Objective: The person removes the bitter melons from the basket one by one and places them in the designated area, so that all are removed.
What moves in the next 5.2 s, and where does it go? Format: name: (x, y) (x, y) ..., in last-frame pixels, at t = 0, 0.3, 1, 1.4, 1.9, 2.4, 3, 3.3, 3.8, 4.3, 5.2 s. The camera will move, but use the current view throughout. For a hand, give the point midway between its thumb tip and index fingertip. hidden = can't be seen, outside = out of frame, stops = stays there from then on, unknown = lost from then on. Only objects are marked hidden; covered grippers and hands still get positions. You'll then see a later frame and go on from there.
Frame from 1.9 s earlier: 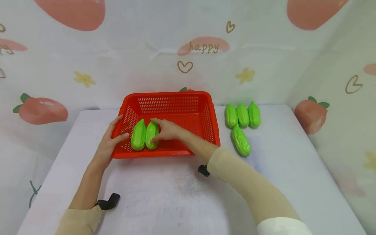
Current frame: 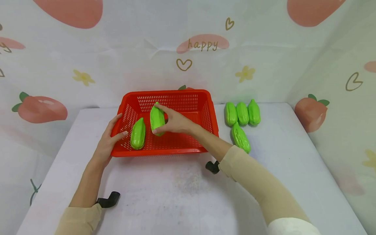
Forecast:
green bitter melon: (157, 119) (161, 118) (174, 115) (181, 112) (194, 112) (206, 114) (219, 117) (227, 119) (240, 123) (249, 126) (253, 134)
right hand: (151, 118) (154, 116) (167, 113) (176, 111) (190, 110) (202, 112) (217, 115) (225, 118) (238, 121) (249, 125) (253, 134)

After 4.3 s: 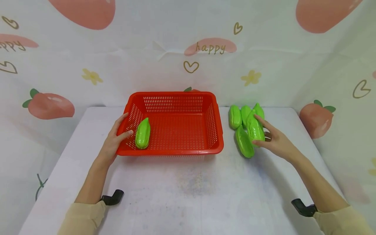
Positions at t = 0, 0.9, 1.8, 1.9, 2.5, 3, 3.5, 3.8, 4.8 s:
green bitter melon: (255, 129) (258, 138) (257, 141) stops
right hand: (254, 128) (258, 137) (257, 141) (256, 140) (256, 140) (260, 136) (259, 129) (255, 127) (226, 118)

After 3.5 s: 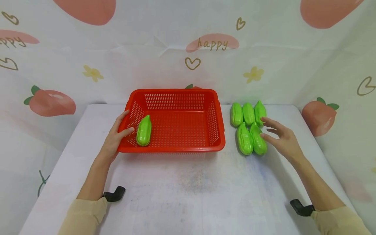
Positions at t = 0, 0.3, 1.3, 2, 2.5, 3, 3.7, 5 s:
right hand: (261, 127) (257, 125) (228, 116) (204, 116) (186, 118) (174, 119) (157, 121) (142, 121)

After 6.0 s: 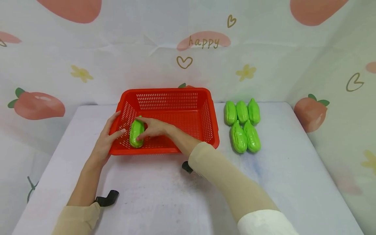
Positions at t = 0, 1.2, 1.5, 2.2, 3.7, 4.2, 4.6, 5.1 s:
green bitter melon: (137, 133) (138, 126) (138, 122) (147, 113) (174, 105) (188, 105) (200, 105) (213, 107)
right hand: (132, 129) (131, 125) (131, 120) (140, 111) (169, 102) (183, 102) (196, 103) (211, 103)

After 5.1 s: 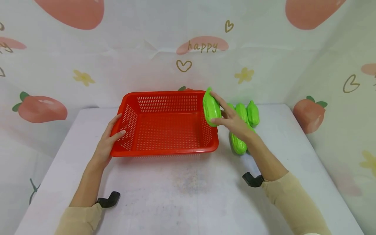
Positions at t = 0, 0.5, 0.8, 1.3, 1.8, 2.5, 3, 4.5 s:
green bitter melon: (212, 108) (226, 111) (234, 114) (246, 120) (256, 125) (265, 129) (267, 133) (264, 138)
right hand: (209, 105) (225, 109) (233, 111) (243, 119) (254, 123) (263, 127) (266, 131) (264, 138)

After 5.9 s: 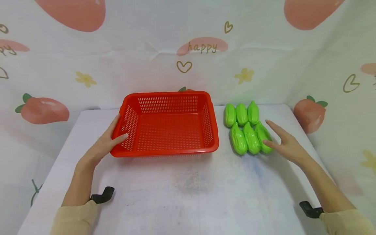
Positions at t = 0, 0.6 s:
right hand: (265, 131) (256, 130)

